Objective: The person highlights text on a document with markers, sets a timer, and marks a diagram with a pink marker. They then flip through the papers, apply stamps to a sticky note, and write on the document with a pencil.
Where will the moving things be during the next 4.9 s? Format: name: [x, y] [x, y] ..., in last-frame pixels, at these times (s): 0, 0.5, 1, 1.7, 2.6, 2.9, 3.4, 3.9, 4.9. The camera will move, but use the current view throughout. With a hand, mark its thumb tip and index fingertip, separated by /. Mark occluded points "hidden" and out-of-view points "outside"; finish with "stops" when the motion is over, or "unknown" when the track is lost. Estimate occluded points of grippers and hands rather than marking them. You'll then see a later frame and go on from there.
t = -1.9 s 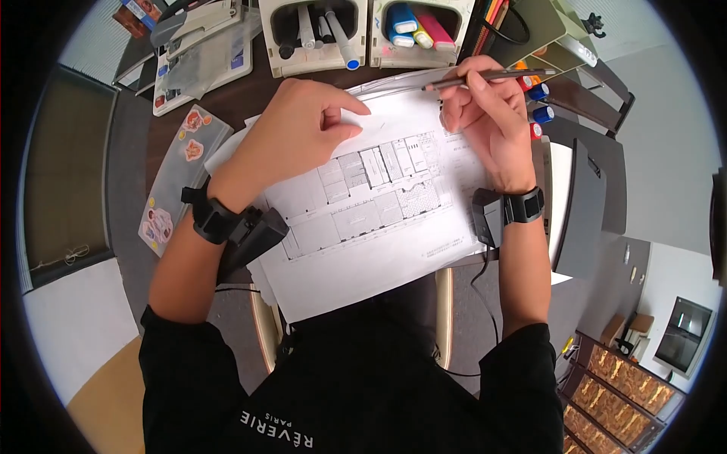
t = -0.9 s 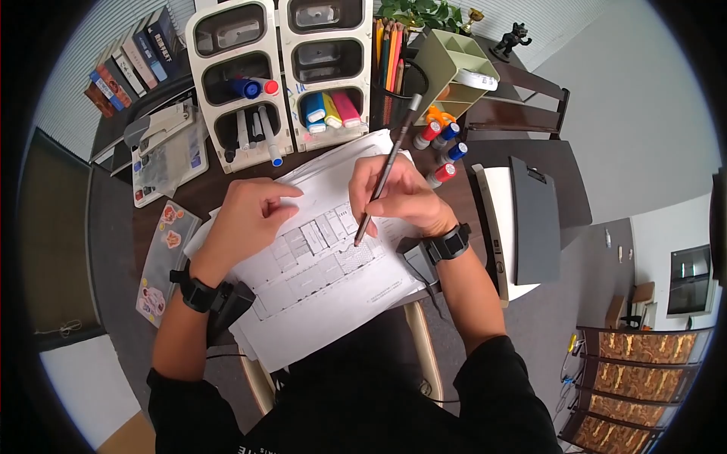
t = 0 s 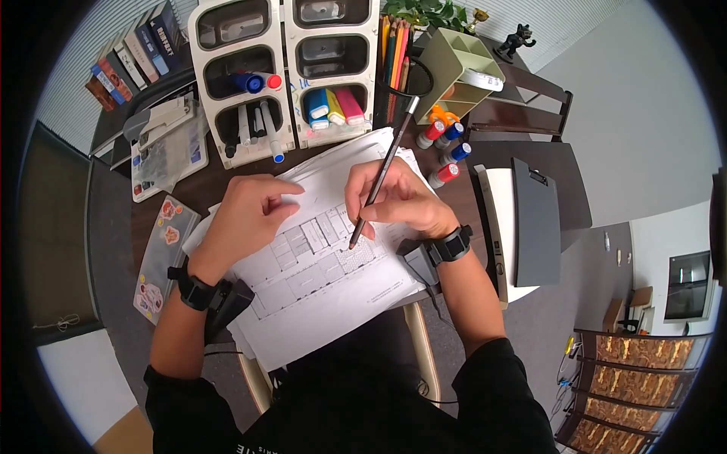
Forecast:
black pencil with gray end: [384, 170] [378, 162] [363, 186] [364, 179] [362, 184] [359, 185] [357, 186] [355, 187] [355, 181]
right hand: [369, 219]/[357, 216] [333, 192]/[329, 186] [317, 211]/[311, 203] [321, 204]/[316, 198] [317, 209]/[313, 204] [316, 207]/[310, 203] [314, 207]/[309, 203] [314, 207]/[309, 203] [319, 202]/[313, 198]

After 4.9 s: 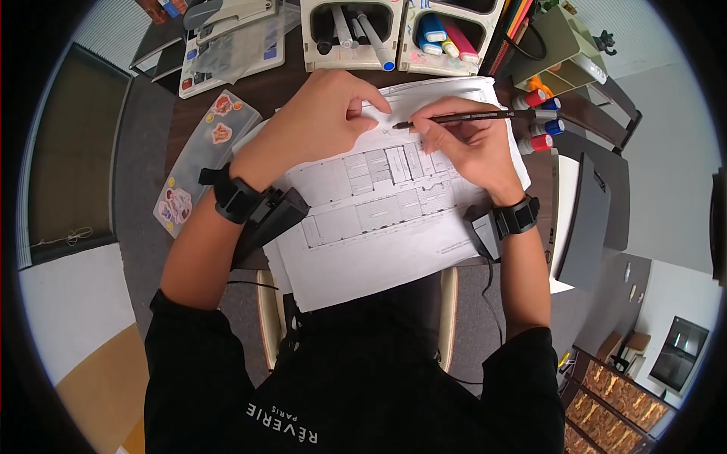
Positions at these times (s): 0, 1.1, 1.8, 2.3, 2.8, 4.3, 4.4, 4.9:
black pencil with gray end: [465, 117] [477, 113] [478, 112] [476, 114] [476, 114] [483, 108] [484, 107] [496, 99]
right hand: [418, 128]/[412, 122] [420, 123]/[415, 118] [422, 120]/[417, 113] [422, 120]/[418, 112] [422, 121]/[417, 114] [430, 117]/[426, 113] [431, 115]/[426, 114] [444, 114]/[434, 112]

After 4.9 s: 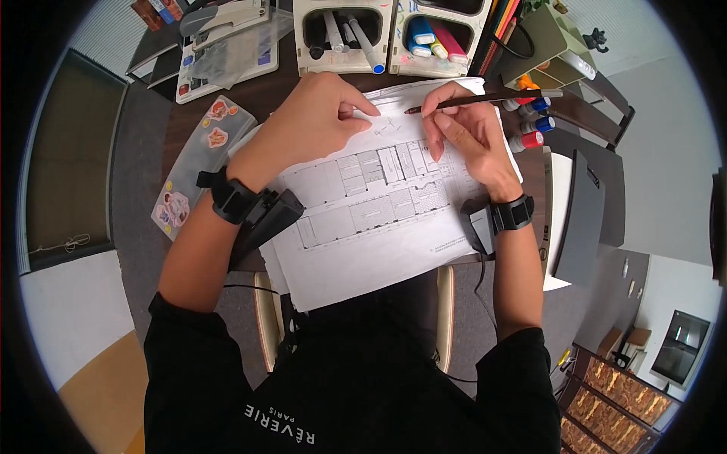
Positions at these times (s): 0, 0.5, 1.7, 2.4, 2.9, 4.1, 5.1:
black pencil with gray end: [484, 98] [482, 109] [462, 124] [460, 124] [460, 124] [462, 122] [465, 119]
right hand: [434, 114]/[423, 112] [429, 115]/[417, 110] [407, 139]/[404, 131] [407, 139]/[402, 133] [406, 140]/[401, 134] [409, 140]/[406, 134] [413, 133]/[408, 128]

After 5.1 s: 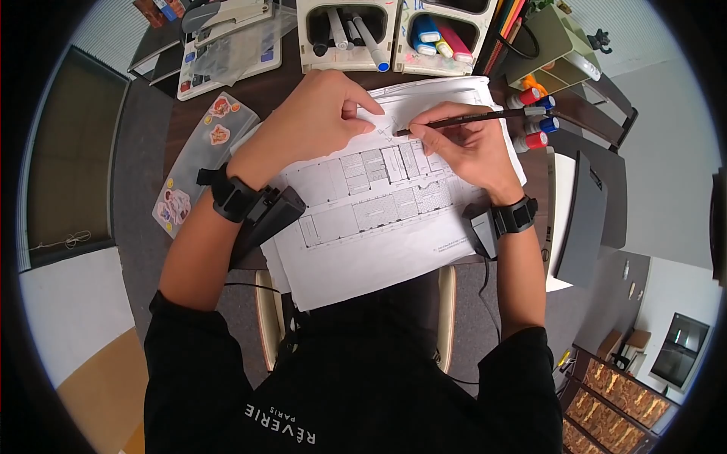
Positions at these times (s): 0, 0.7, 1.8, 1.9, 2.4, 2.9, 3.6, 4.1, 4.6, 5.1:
black pencil with gray end: [470, 118] [480, 111] [499, 102] [497, 100] [492, 108] [491, 110] [485, 99] stops
right hand: [417, 132]/[413, 127] [425, 123]/[420, 115] [446, 103]/[441, 99] [445, 104]/[440, 100] [437, 118]/[429, 107] [438, 112]/[429, 105] [439, 114]/[439, 120] [436, 120]/[444, 136] [438, 118]/[439, 124] [438, 117]/[439, 119]

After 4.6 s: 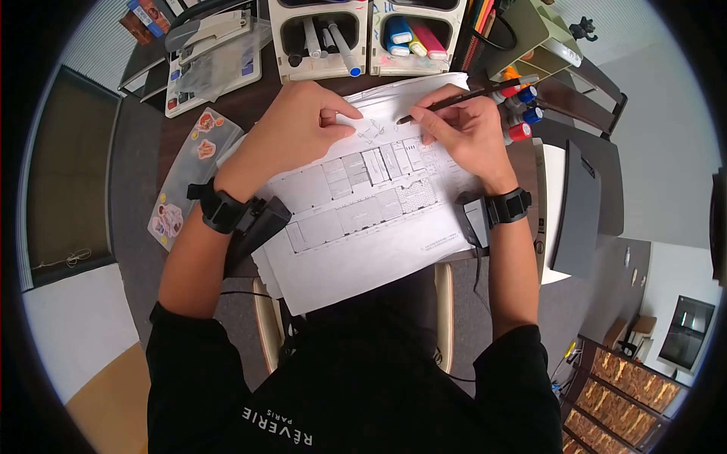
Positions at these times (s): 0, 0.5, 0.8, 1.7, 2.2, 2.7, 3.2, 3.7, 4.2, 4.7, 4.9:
black pencil with gray end: [468, 95] [466, 95] [467, 93] [478, 98] [474, 99] [480, 95] [476, 95] [486, 125] [479, 132] [487, 131] [485, 129]
right hand: [416, 117]/[418, 124] [415, 117]/[418, 119] [418, 114]/[420, 114] [428, 114]/[426, 115] [426, 114]/[423, 113] [432, 111]/[430, 113] [432, 107]/[430, 104] [451, 113]/[441, 100] [433, 116]/[430, 114] [447, 118]/[441, 122] [447, 122]/[440, 125]

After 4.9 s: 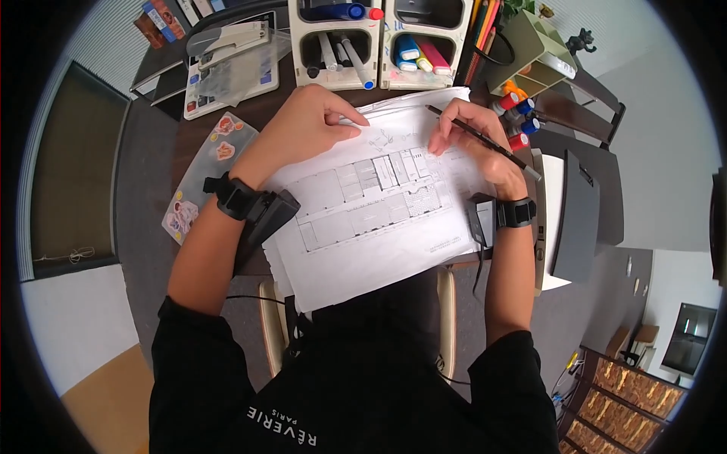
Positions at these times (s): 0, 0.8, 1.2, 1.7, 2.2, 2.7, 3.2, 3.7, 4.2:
black pencil with gray end: [485, 138] [480, 138] [483, 138] [472, 109] [466, 113] [464, 113] [473, 107] [477, 107] [470, 112]
right hand: [451, 132]/[444, 135] [442, 127]/[435, 127] [442, 126]/[434, 126] [427, 121]/[420, 122] [421, 128]/[418, 126] [421, 126]/[417, 126] [428, 118]/[424, 119] [431, 120]/[429, 123] [427, 125]/[423, 125]

